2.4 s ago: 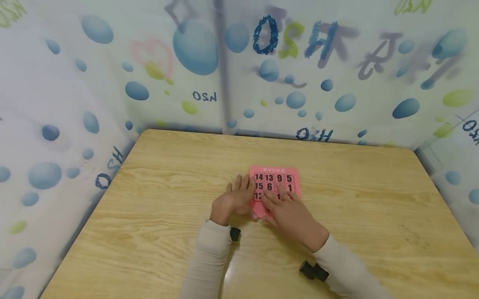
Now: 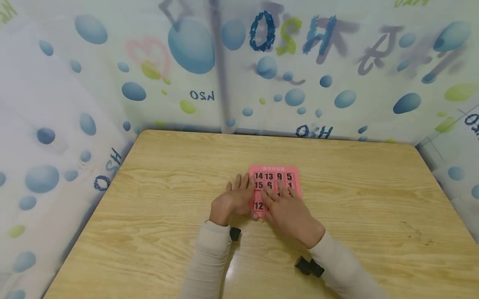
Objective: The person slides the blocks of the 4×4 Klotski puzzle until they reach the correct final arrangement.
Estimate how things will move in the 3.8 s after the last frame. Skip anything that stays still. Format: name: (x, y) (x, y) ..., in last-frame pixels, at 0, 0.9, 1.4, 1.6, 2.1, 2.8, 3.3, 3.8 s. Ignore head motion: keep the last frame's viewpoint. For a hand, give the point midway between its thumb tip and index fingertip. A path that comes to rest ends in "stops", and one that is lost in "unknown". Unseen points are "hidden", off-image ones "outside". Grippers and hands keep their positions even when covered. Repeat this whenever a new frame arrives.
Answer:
pink number 15 tile: (259, 185) (259, 187) (258, 190) (258, 191) (258, 194) stops

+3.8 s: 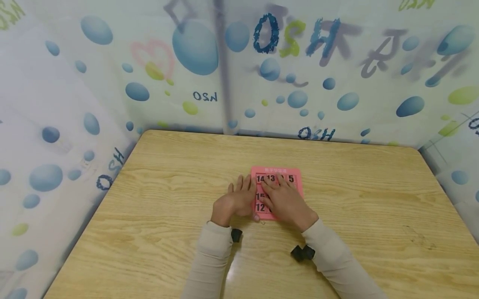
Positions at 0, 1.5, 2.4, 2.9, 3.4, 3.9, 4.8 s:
pink number 13 tile: (271, 178) (271, 178) (270, 178) (269, 177) (267, 178) (263, 177) (260, 177)

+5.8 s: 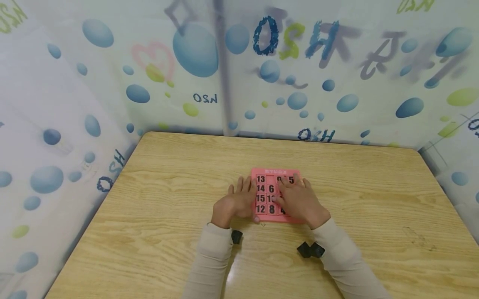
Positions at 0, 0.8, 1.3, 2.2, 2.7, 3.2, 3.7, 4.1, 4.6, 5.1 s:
pink number 5 tile: (291, 179) (291, 179) (291, 179) (291, 179) (287, 180) (284, 180) stops
right hand: (272, 191) (266, 190) (264, 191) (283, 189) (280, 190) (277, 190) (274, 190) (273, 190) (283, 195) (284, 200)

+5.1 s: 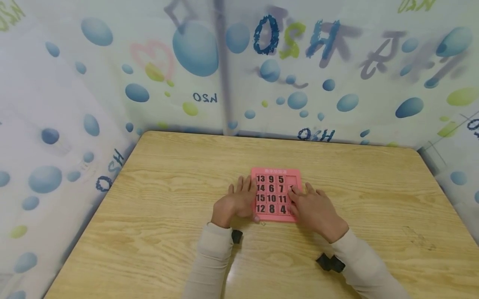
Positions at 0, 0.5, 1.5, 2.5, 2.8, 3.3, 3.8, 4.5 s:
pink number 2 tile: hidden hidden (293, 199) (293, 199) (292, 196) (292, 192) stops
right hand: (284, 199) (284, 195) (285, 194) (285, 212) (284, 208) (284, 204) (283, 201) (288, 218)

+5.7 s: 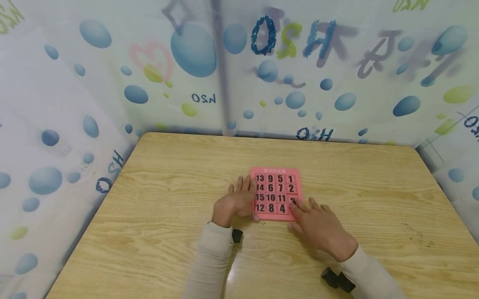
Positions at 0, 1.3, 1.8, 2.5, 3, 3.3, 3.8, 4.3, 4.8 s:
pink number 4 tile: (282, 208) (283, 209) (290, 209) hidden hidden hidden (294, 208) stops
pink number 8 tile: (271, 208) (271, 208) (271, 208) (271, 208) (271, 208) (275, 208) (282, 209) (282, 208) hidden
right hand: (286, 215) (277, 221) (284, 221) (279, 218) (266, 222) unknown

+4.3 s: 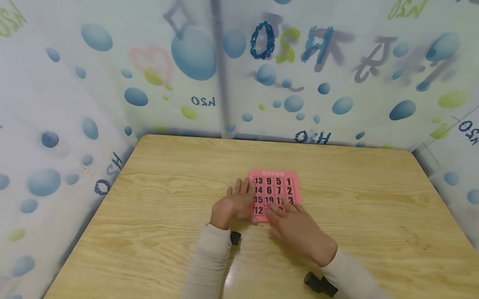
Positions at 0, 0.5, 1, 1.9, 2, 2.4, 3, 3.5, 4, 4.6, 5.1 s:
pink number 12 tile: (258, 210) (258, 210) (265, 210) hidden hidden hidden (269, 210) (269, 210) hidden hidden hidden
pink number 15 tile: (258, 199) (258, 199) (258, 199) (258, 200) (258, 200) (258, 203) (258, 210) stops
pink number 14 tile: (258, 189) (258, 189) (258, 189) (258, 189) (258, 189) (258, 189) (258, 189) (258, 189) (258, 190) (258, 194) (258, 199)
right hand: (263, 221) (252, 224) (258, 222) (255, 212) (254, 211) (253, 214) (254, 220) (254, 220) (255, 201) (253, 204) (252, 209)

